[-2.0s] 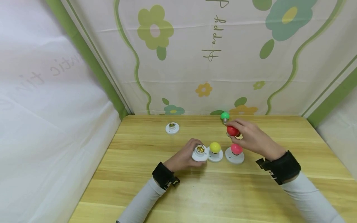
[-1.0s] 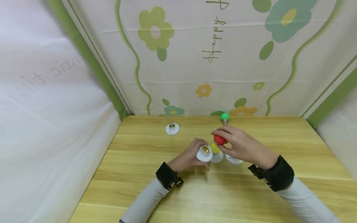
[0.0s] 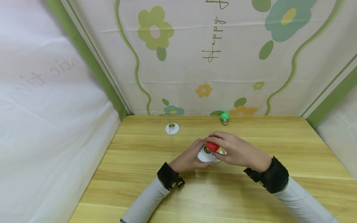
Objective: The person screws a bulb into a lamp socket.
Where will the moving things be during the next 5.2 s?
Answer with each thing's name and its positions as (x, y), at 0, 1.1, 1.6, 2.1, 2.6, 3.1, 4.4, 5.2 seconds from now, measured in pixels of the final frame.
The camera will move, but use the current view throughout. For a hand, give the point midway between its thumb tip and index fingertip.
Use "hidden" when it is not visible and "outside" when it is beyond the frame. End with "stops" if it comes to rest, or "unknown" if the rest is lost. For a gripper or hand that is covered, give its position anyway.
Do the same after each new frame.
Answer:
red light bulb: (213, 146) (209, 147) (210, 146) (209, 146) (210, 145) (210, 144) (211, 140) (212, 137)
white lamp socket: (206, 155) (205, 156) (206, 156) (206, 156) (206, 155) (207, 155) (208, 150) (208, 148)
left hand: (213, 155) (213, 154) (213, 156) (214, 154) (214, 154) (215, 154) (216, 148) (216, 146)
right hand: (209, 149) (208, 150) (208, 149) (207, 149) (209, 148) (208, 146) (209, 142) (209, 140)

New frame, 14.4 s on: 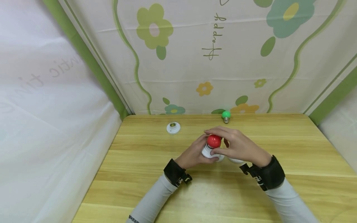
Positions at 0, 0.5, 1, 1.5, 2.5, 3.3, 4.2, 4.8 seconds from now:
red light bulb: (214, 141) (214, 142) (212, 139) (214, 142) (210, 136) (212, 142) (208, 137) (207, 135)
white lamp socket: (209, 151) (210, 152) (208, 149) (210, 152) (207, 146) (209, 152) (205, 145) (203, 143)
left hand: (219, 149) (220, 149) (218, 146) (220, 150) (215, 141) (219, 151) (215, 142) (208, 135)
right hand: (209, 144) (211, 145) (208, 142) (210, 147) (207, 137) (209, 144) (206, 139) (208, 136)

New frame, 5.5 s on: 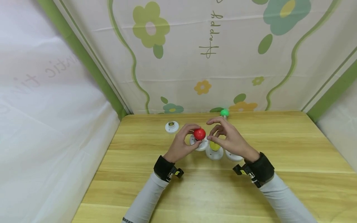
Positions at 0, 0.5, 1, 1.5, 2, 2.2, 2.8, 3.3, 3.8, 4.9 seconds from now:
red light bulb: (200, 134) (197, 140) (195, 144) stops
white lamp socket: (199, 143) (198, 148) (197, 152) stops
left hand: (201, 136) (201, 141) (199, 146) (199, 147) (198, 139) (194, 134) (187, 126) (181, 122) (176, 124) (173, 128)
right hand: (209, 132) (209, 131) (211, 131) (212, 131) (217, 126) (220, 123) (226, 115) (227, 112) (226, 112) (230, 116)

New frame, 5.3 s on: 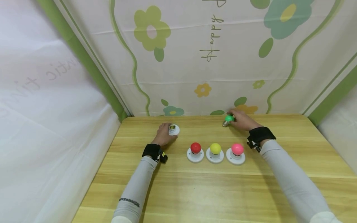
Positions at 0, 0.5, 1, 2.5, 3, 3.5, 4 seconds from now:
green light bulb: (229, 119) (228, 119) (228, 119) (216, 122) (214, 123) (211, 122) (211, 123)
white lamp socket: (174, 129) (174, 129) (177, 128) (190, 127) (195, 130) (201, 132) (206, 134)
left hand: (174, 131) (175, 130) (178, 129) (193, 128) (200, 131) (206, 133) (212, 134)
right hand: (230, 118) (229, 119) (227, 119) (215, 125) (213, 125) (211, 125) (210, 125)

